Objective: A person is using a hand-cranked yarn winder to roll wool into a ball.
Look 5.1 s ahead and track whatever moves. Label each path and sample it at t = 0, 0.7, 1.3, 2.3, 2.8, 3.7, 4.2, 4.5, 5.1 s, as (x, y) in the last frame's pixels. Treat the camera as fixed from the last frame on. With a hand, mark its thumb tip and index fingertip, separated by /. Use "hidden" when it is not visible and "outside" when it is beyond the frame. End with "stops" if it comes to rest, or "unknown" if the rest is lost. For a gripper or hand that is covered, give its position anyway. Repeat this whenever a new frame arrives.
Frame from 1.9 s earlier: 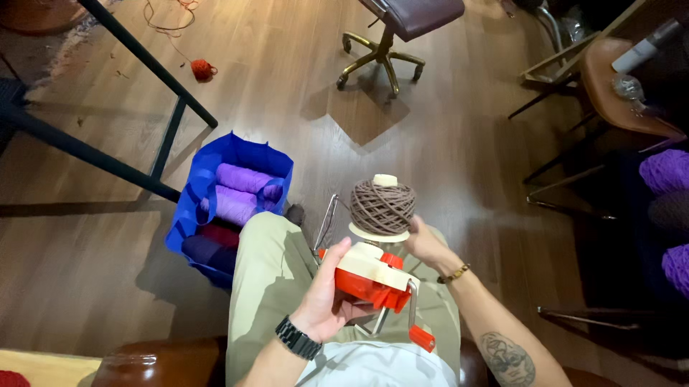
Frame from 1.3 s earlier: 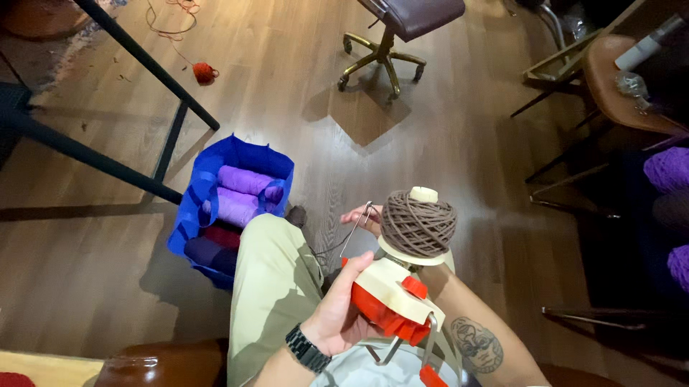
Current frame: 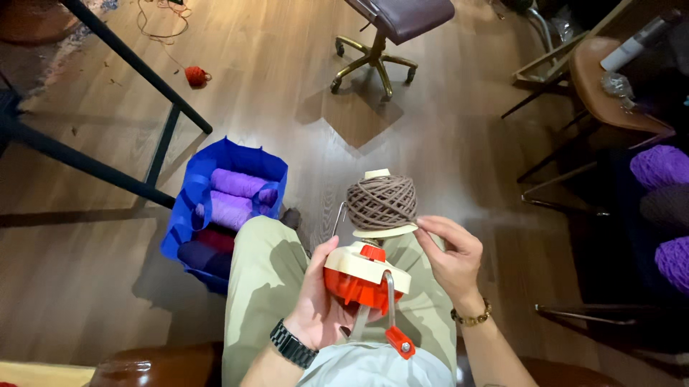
cream and red yarn winder: (366, 274) (372, 281) (389, 294) (372, 274) (375, 276) (377, 278) (368, 271) (374, 277) (380, 286)
wound ball of brown yarn: (381, 202) (388, 208) (413, 219) (373, 192) (367, 199) (365, 218) (361, 202) (371, 208) (383, 226)
left hand: (337, 238)/(381, 260) (344, 243)/(380, 264) (363, 253)/(396, 268) (353, 252)/(356, 237) (359, 256)/(351, 246) (373, 260)/(351, 253) (358, 247)/(347, 250) (367, 259)/(347, 251) (376, 269)/(353, 255)
right hand: (417, 231)/(418, 223) (399, 221)/(402, 209) (372, 216)/(351, 219) (423, 215)/(420, 207) (394, 195)/(393, 199) (359, 190)/(360, 188) (363, 240)/(364, 217) (376, 200)/(382, 211) (356, 201)/(371, 205)

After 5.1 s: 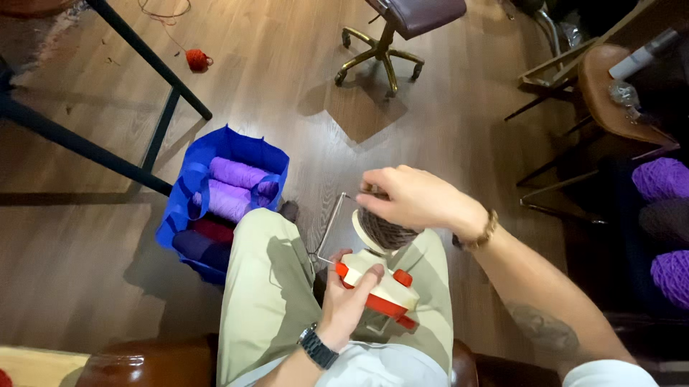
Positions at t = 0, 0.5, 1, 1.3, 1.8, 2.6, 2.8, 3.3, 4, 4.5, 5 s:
cream and red yarn winder: (379, 286) (367, 281) (373, 289) (376, 295) (381, 303) (382, 317) (382, 318) (382, 315) (367, 297) (356, 273) (363, 284)
wound ball of brown yarn: (385, 226) (375, 210) (386, 219) (391, 223) (402, 230) (409, 238) (409, 237) (406, 235) (375, 214) (351, 196) (364, 201)
left hand: (376, 269)/(353, 253) (353, 259)/(352, 254) (358, 264)/(366, 267) (360, 262)/(377, 273) (364, 267)/(384, 283) (364, 277)/(393, 293) (364, 276)/(389, 294) (360, 273)/(389, 292) (343, 270)/(362, 268) (337, 254)/(348, 246) (346, 266)/(341, 252)
right hand: (360, 199)/(375, 204) (454, 153)/(464, 165) (515, 105)/(508, 110) (419, 172)/(418, 162) (348, 208)/(334, 196) (355, 206)/(352, 210) (401, 199)/(400, 187) (357, 224)/(352, 234) (398, 225)/(384, 216) (404, 307)/(423, 327) (435, 253)/(418, 240)

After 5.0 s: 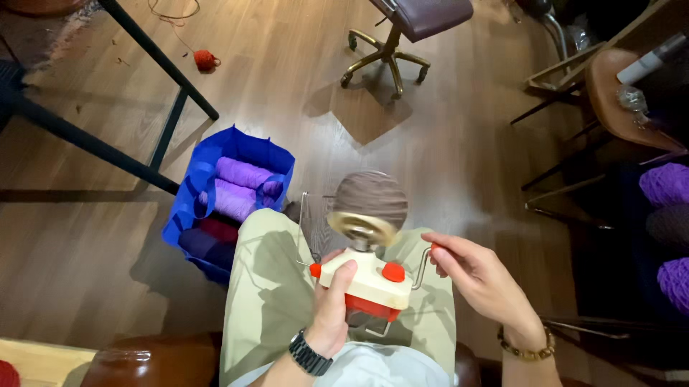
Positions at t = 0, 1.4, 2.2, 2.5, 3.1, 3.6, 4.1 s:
cream and red yarn winder: (367, 283) (362, 251) (366, 248) (364, 244) (366, 252) (360, 245) (368, 249)
wound ball of brown yarn: (369, 201) (358, 179) (358, 175) (352, 171) (366, 176) (353, 168) (376, 178)
left hand: (351, 265)/(346, 251) (343, 238)/(338, 225) (347, 235)/(339, 219) (345, 230)/(342, 214) (350, 234)/(342, 221) (348, 227)/(335, 216) (353, 234)/(349, 217)
right hand: (440, 254)/(423, 240) (419, 301)/(427, 301) (423, 290)/(429, 290) (419, 276)/(424, 278) (425, 257)/(427, 246) (416, 245)/(419, 239) (440, 248)/(443, 246)

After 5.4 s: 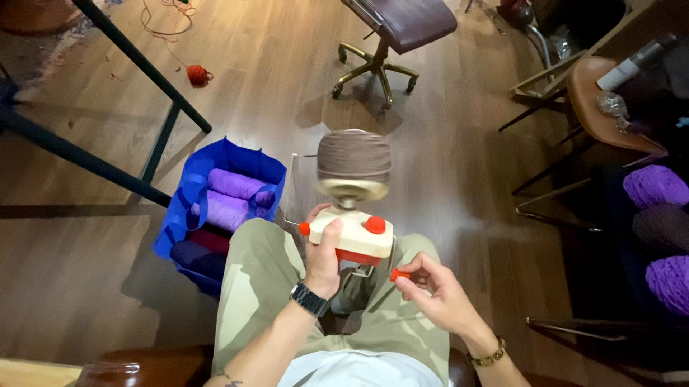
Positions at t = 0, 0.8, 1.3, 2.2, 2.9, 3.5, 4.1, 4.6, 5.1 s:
cream and red yarn winder: (352, 235) (347, 233) (357, 242) (365, 239) (365, 235) (366, 245) (356, 239) (353, 235) (361, 243)
wound ball of brown yarn: (353, 160) (348, 165) (358, 170) (364, 166) (376, 161) (369, 169) (362, 166) (352, 165) (363, 174)
left hand: (340, 218)/(329, 205) (332, 221)/(325, 206) (340, 228)/(336, 212) (355, 223)/(343, 208) (352, 219)/(344, 205) (352, 229)/(345, 209) (346, 222)/(334, 206) (341, 221)/(331, 206) (348, 228)/(338, 213)
right hand: (398, 282)/(400, 274) (396, 279)/(397, 279) (422, 219)/(423, 218) (423, 220)/(426, 212) (406, 290)/(409, 280) (437, 229)/(437, 225) (405, 254)/(407, 247) (402, 267)/(405, 254) (423, 219)/(426, 210)

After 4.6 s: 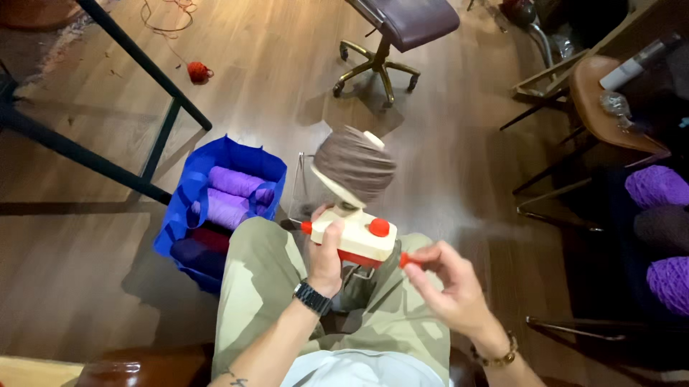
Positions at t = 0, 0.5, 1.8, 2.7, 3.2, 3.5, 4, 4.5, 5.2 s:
cream and red yarn winder: (355, 236) (363, 244) (350, 237) (359, 246) (363, 245) (357, 243) (366, 252) (357, 238) (361, 242)
wound ball of brown yarn: (354, 166) (366, 175) (351, 165) (361, 176) (365, 174) (362, 176) (371, 183) (360, 166) (369, 174)
left hand: (343, 222)/(333, 207) (350, 229)/(340, 213) (334, 225)/(328, 208) (342, 232)/(337, 213) (345, 235)/(337, 210) (340, 230)/(336, 214) (354, 236)/(344, 217) (339, 225)/(335, 207) (343, 229)/(338, 209)
right hand: (405, 269)/(408, 256) (425, 220)/(429, 212) (393, 281)/(396, 282) (409, 284)/(412, 280) (417, 237)/(418, 235) (415, 247)/(419, 245) (420, 243)/(424, 239) (403, 287)/(403, 282) (420, 252)/(422, 247)

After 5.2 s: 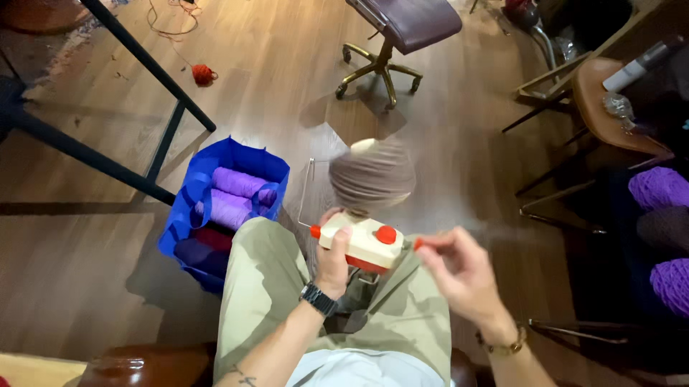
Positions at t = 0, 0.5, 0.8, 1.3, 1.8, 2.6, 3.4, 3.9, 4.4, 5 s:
wound ball of brown yarn: (371, 175) (363, 175) (368, 178) (373, 176) (357, 174) (376, 171) (377, 177) (373, 184) (372, 176) (373, 175)
right hand: (421, 253)/(423, 248) (419, 238)/(423, 231) (429, 233)/(432, 224) (413, 259)/(417, 253) (408, 288)/(407, 280) (423, 262)/(425, 258) (429, 255)/(430, 246) (423, 247)/(424, 246) (405, 297)/(406, 292) (433, 227)/(436, 218)

